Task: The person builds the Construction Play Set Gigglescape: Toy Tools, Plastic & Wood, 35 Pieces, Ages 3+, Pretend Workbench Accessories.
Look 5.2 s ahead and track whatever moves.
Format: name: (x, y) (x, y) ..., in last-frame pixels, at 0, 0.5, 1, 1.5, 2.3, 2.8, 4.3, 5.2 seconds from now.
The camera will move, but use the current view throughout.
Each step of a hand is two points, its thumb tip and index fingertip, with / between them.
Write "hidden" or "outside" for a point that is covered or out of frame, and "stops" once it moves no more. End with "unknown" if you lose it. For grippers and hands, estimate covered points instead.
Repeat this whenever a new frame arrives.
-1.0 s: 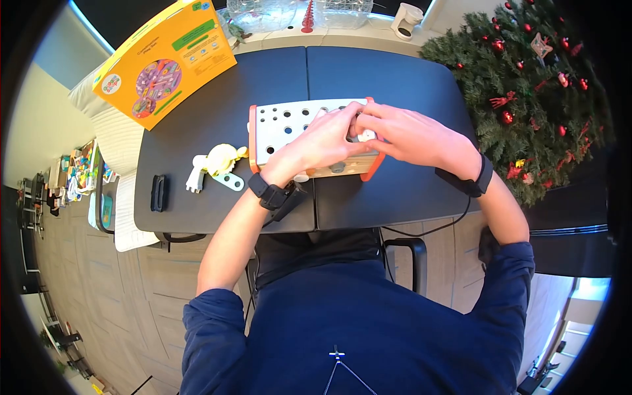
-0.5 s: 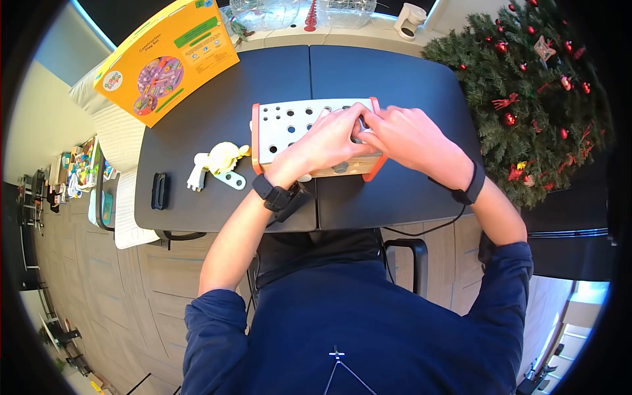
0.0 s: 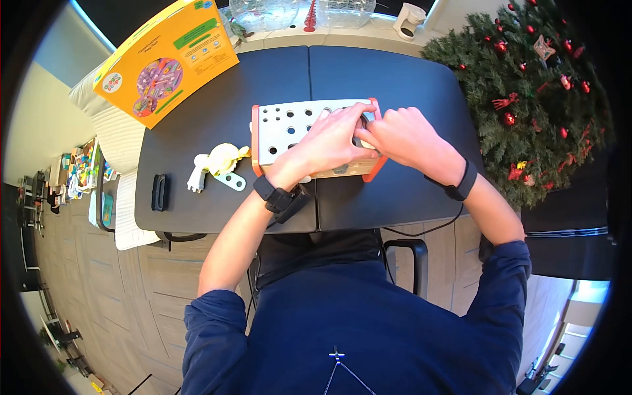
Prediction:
yellow toy tool with gray tip: (220, 160) (220, 160) (220, 160) (220, 160) (220, 160) (220, 160) (206, 111) (261, 116)
left hand: (373, 151)/(373, 113) (371, 152)/(374, 106) (360, 151)/(374, 105) (361, 151)/(371, 103) (348, 143)/(373, 108) (351, 143)/(374, 107) (200, 133)/(195, 110) (268, 113)/(261, 83)
right hand: (372, 137)/(378, 129) (363, 138)/(368, 132) (367, 146)/(368, 140) (371, 136)/(371, 131) (368, 143)/(370, 128) (363, 140)/(366, 124) (362, 120)/(373, 113) (291, 95)/(266, 77)

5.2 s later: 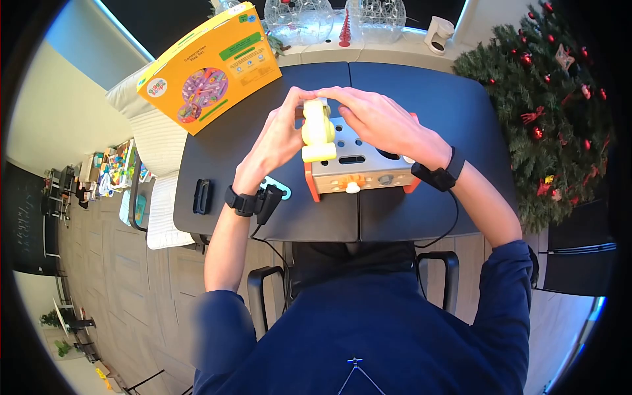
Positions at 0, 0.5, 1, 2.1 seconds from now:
teal three-hole strip: (278, 188) (278, 188) (278, 188) (326, 160)
left hand: (321, 127)/(315, 99) (322, 131)/(315, 98) (298, 135)/(300, 97) (312, 171)/(317, 150)
right hand: (344, 111)/(321, 93) (352, 114)/(324, 101) (363, 123)/(329, 102) (343, 173)/(351, 159)

